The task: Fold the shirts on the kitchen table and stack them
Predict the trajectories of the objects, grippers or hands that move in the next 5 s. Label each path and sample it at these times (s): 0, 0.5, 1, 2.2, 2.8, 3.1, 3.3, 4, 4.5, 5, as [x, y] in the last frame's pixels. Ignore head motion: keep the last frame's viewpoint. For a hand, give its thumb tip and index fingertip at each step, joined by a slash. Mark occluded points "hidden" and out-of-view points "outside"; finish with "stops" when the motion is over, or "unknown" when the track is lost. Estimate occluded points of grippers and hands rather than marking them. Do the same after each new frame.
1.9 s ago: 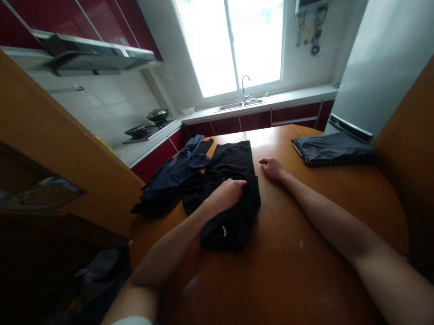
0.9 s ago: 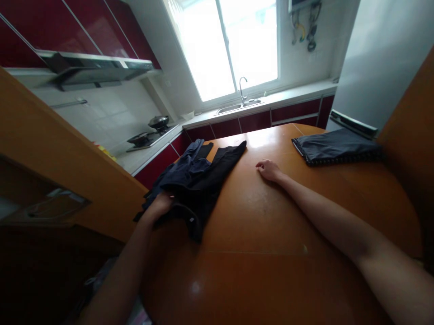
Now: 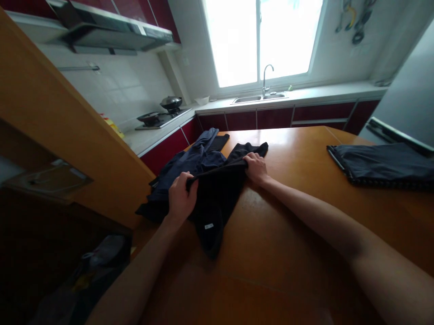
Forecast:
black polo shirt: [225, 183] [233, 178] [276, 189] [269, 190] [271, 175] [278, 177] [278, 180] [280, 180] [282, 179] [283, 185]
left hand: [197, 179]/[196, 181] [206, 181]/[201, 185] outside/[415, 288] [240, 151]/[243, 149] [236, 171]/[241, 169] [220, 248]/[242, 214] [246, 252]/[270, 241] [242, 201]/[237, 203] [246, 211]/[241, 210] [246, 225]/[245, 219]
right hand: [247, 165]/[242, 161] [286, 136]/[289, 138] [336, 134]/[339, 130] [302, 157]/[309, 152] [292, 180]/[285, 175] [303, 224]/[292, 213] [297, 208]/[289, 210] [286, 227]/[283, 209] [281, 216]/[273, 188] [311, 233]/[298, 230]

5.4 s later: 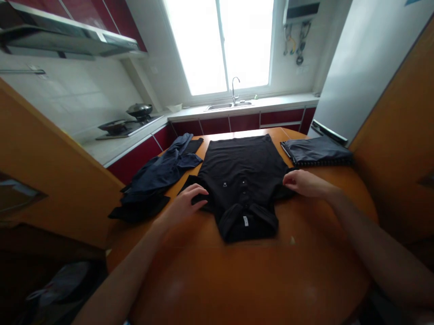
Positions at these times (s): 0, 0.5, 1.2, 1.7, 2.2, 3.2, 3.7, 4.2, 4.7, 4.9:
black polo shirt: [242, 172] [242, 172] [245, 173] [244, 173] [246, 177] [246, 175] [247, 176] [248, 177] [249, 179] [248, 182]
left hand: [207, 204]/[210, 197] [185, 196]/[189, 196] [222, 237]/[231, 222] [223, 205]/[220, 212] [203, 200]/[206, 198] [184, 194]/[182, 181] [207, 229]/[207, 227] [205, 227]/[202, 232] [217, 227]/[211, 235] [226, 199]/[228, 198]
right hand: [286, 187]/[284, 190] [310, 188]/[304, 188] [282, 215]/[278, 214] [283, 203]/[278, 207] [311, 180]/[310, 179] [319, 174]/[321, 172] [302, 209]/[297, 211] [316, 218]/[320, 226] [297, 217]/[308, 225] [279, 185]/[275, 185]

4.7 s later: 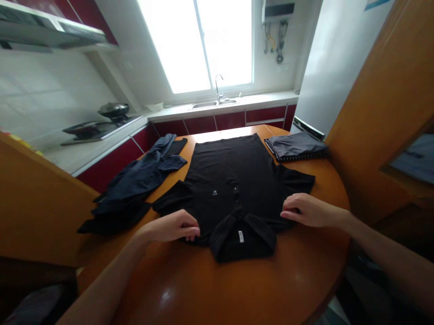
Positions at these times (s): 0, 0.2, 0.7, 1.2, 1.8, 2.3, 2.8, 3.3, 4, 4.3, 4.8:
left hand: [202, 231]/[196, 240] [211, 201]/[214, 199] [208, 191]/[206, 180] [196, 215]/[202, 204] [161, 230]/[166, 237] [221, 187]/[226, 179] [209, 157]/[204, 153] [217, 148]/[214, 146] [208, 148]/[203, 146] [228, 160]/[227, 154] [194, 172]/[195, 167]
right hand: [280, 212]/[290, 218] [262, 182]/[259, 182] [250, 180]/[251, 170] [262, 197]/[257, 190] [295, 223]/[298, 232] [241, 182]/[235, 174] [249, 148]/[255, 144] [243, 144]/[248, 139] [245, 143]/[251, 138] [229, 156]/[227, 148] [215, 174]/[213, 166]

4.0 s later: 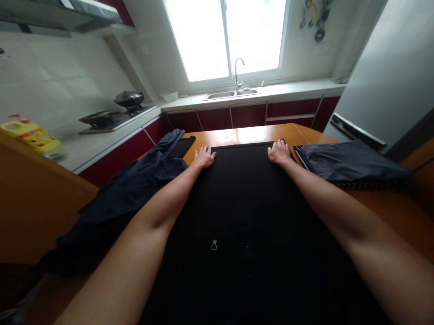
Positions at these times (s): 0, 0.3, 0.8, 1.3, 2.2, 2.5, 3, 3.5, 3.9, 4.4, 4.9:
black polo shirt: [245, 214] [245, 214] [245, 214] [251, 224] [253, 242] [253, 250] [255, 233] stops
left hand: [219, 152]/[213, 147] [243, 173]/[243, 162] [194, 193]/[198, 183] [153, 237]/[146, 234] [140, 257]/[137, 250] [152, 249]/[164, 222] [176, 218]/[181, 210] [185, 212]/[184, 215] [190, 220]/[199, 209] [176, 206]/[183, 199] [195, 221]/[191, 213]
right hand: [267, 148]/[275, 142] [244, 166]/[243, 155] [223, 200]/[222, 185] [206, 236]/[205, 216] [208, 236]/[206, 218] [210, 228]/[207, 220] [204, 243]/[199, 226] [211, 240]/[200, 219] [213, 241]/[200, 229] [211, 238]/[210, 232] [211, 241]/[206, 227]

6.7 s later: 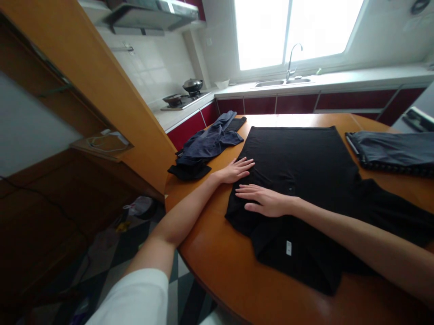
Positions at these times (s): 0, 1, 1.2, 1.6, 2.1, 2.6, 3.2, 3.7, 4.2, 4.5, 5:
black polo shirt: [292, 178] [292, 178] [292, 178] [292, 178] [292, 178] [292, 178] [284, 176] [287, 174] [283, 175] [281, 173] [285, 172]
left hand: [248, 174]/[256, 166] [247, 177]/[247, 177] [246, 182]/[249, 180] [231, 156]/[234, 157] [250, 171]/[254, 162] [260, 181]/[263, 167] [261, 180]/[264, 167] [260, 179]/[263, 167] [260, 178]/[264, 166] [294, 198]/[308, 190] [313, 189]/[318, 193]
right hand: [245, 208]/[235, 198] [239, 222]/[236, 227] [239, 245]/[232, 244] [238, 234]/[232, 235] [236, 221]/[234, 223] [243, 206]/[242, 208] [404, 202]/[411, 199] [384, 198]/[381, 188] [363, 162]/[359, 166] [356, 174]/[353, 177] [353, 175]/[353, 178]

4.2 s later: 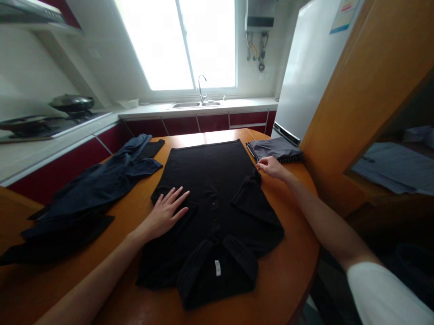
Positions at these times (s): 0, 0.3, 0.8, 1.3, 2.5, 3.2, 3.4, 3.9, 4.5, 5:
left hand: [186, 207]/[189, 192] [216, 216]/[226, 203] [231, 199]/[236, 201] [270, 238]/[281, 217] [157, 193]/[164, 190] unknown
right hand: [257, 166]/[257, 168] [256, 175]/[257, 177] [255, 176]/[257, 178] [255, 176]/[258, 177] [237, 187]/[232, 182] [244, 173]/[237, 166] [260, 164]/[256, 156] [255, 173]/[259, 176] [256, 176]/[262, 179] [259, 173]/[260, 176]

